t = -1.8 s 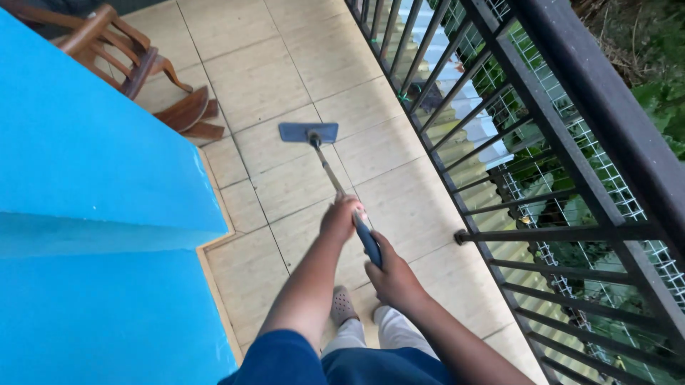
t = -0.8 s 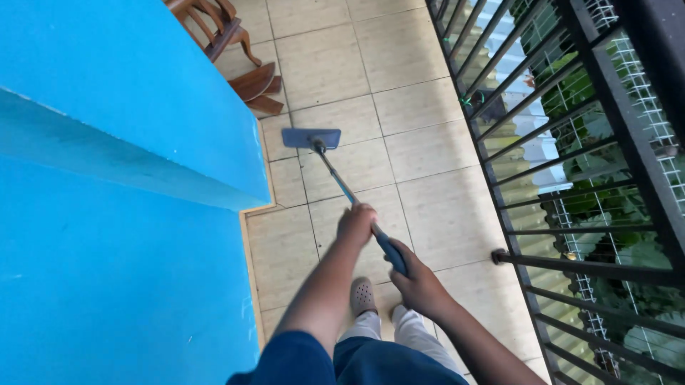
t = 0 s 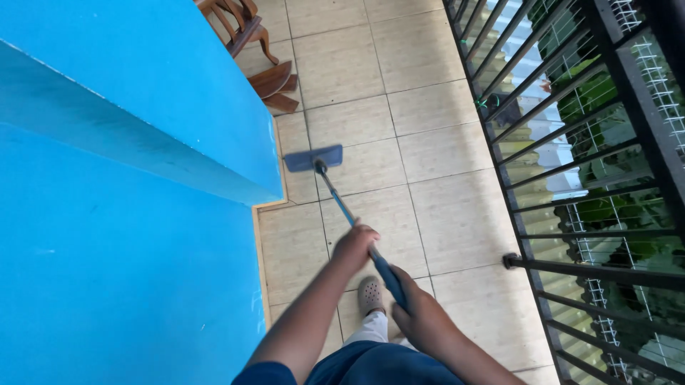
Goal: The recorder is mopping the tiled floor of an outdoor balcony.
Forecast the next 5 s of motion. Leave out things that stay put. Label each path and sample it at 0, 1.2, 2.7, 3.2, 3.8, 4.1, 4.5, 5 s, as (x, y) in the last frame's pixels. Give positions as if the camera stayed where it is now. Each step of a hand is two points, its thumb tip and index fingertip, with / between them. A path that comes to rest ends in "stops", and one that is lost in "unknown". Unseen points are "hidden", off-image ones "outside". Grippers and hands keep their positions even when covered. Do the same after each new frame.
blue flat mop: (342, 206) (348, 267) (330, 314) (381, 334) (386, 305) (437, 336) (400, 278) (461, 346)
left hand: (371, 247)/(380, 239) (377, 298)/(386, 294) (374, 356)/(374, 346) outside (412, 343)/(424, 344) outside (401, 308)/(415, 294) outside
right hand: (396, 307)/(390, 266) outside/(402, 337) outside outside outside outside outside/(433, 368) outside

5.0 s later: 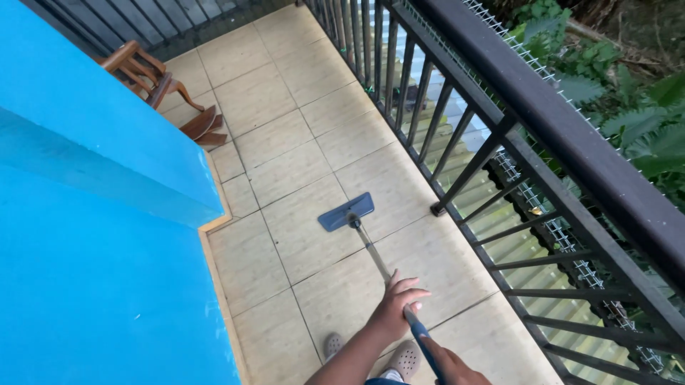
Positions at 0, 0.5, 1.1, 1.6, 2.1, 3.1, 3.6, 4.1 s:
blue flat mop: (376, 256) (353, 192) (395, 182) (403, 146) (419, 174) (382, 138) (393, 192) (392, 163)
left hand: (415, 303)/(430, 295) (377, 239)/(372, 217) (426, 233)/(431, 227) (420, 195)/(420, 188) (427, 226)/(428, 223) (391, 181)/(392, 168) (417, 241)/(420, 245) (416, 206)/(409, 202)
right hand: (431, 384)/(421, 333) (384, 276)/(374, 244) (436, 284)/(430, 247) (408, 216)/(413, 189) (421, 267)/(425, 240) (383, 203)/(389, 181) (427, 298)/(426, 270) (408, 242)/(411, 212)

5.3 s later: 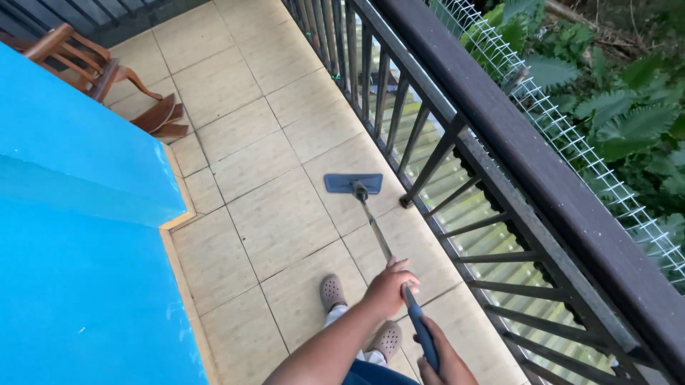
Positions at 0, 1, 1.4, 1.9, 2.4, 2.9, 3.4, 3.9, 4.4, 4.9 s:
blue flat mop: (378, 233) (386, 237) (371, 263) (331, 261) (329, 303) (297, 285) (294, 331) (240, 286) (246, 316) (221, 299)
left hand: (416, 288)/(417, 287) (403, 293)/(418, 278) (394, 308)/(398, 309) (357, 302)/(368, 285) (387, 352)/(380, 347) (346, 310)/(345, 302) (344, 373)/(348, 369) (291, 305)/(294, 299) (306, 342)/(307, 335) (270, 320)/(276, 311)
right hand: (424, 361)/(425, 315) (429, 373)/(428, 319) outside/(424, 339) (390, 384)/(376, 331) outside/(403, 374) (377, 384)/(353, 339) outside (305, 374)/(293, 328) outside/(312, 361) outside/(260, 340)

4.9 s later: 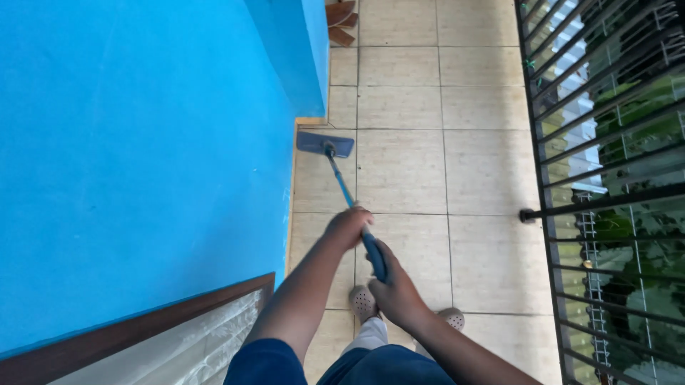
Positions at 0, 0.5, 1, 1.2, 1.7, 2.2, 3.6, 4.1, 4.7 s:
blue flat mop: (344, 188) (371, 221) (360, 212) (379, 246) (363, 237) (343, 241) (339, 217) (355, 207) (360, 235)
left hand: (365, 229)/(373, 224) (404, 280)/(418, 268) (378, 256)/(390, 255) (401, 294)/(416, 296) (382, 285)/(388, 289) (361, 299)/(373, 303) (372, 255)/(383, 252) (387, 248)/(384, 239) (383, 278)/(388, 271)
right hand: (373, 282)/(374, 238) (440, 347)/(422, 288) (403, 317)/(397, 271) (444, 372)/(424, 314) (411, 356)/(408, 307) (380, 376)/(381, 320) (379, 332)/(376, 284) (381, 317)/(384, 273) (376, 369)/(372, 319)

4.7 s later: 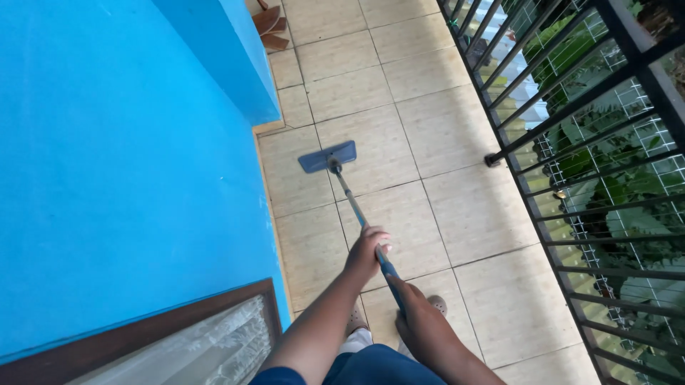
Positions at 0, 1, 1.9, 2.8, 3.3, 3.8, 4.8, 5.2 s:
blue flat mop: (356, 209) (413, 225) (409, 182) (464, 172) (466, 146) (484, 143) (478, 171) (470, 202)
left hand: (389, 246)/(391, 238) (441, 270)/(449, 264) (429, 234)/(443, 225) (485, 210)/(499, 207) (496, 197)/(496, 184) (492, 195)/(502, 187) (497, 226)/(495, 217) (527, 251)/(502, 247)
right hand: (406, 318)/(388, 275) (476, 345)/(454, 304) (458, 285)/(451, 249) (506, 274)/(492, 249) (510, 242)/(501, 213) (517, 243)/(503, 215) (520, 279)/(507, 255) (567, 316)/(545, 286)

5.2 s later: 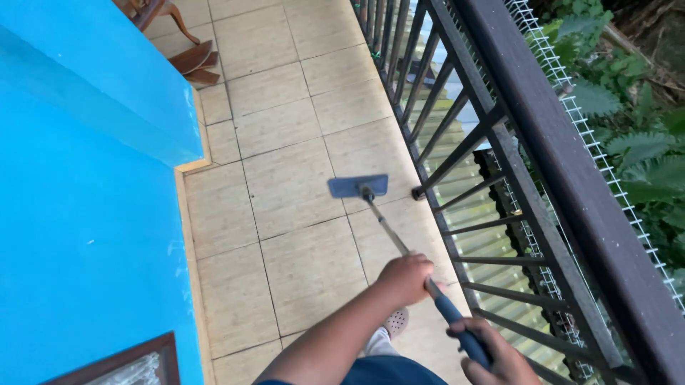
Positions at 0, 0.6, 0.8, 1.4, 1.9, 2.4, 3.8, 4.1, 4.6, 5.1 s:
blue flat mop: (392, 234) (386, 221) (405, 244) (412, 242) (445, 304) (436, 258) (374, 333) (356, 296) (336, 281) (321, 301)
left hand: (446, 287)/(425, 281) (425, 270)/(420, 255) (451, 305)/(440, 299) (438, 299)/(428, 293) (485, 372)/(471, 368) (450, 312)/(448, 309) outside (387, 341)/(392, 344) (377, 326)/(370, 321) (368, 352)/(359, 352)
right hand: (470, 362)/(453, 327) (424, 330)/(427, 290) (456, 380)/(453, 330) (434, 371)/(436, 333) outside outside/(453, 363) outside outside outside/(387, 358) outside

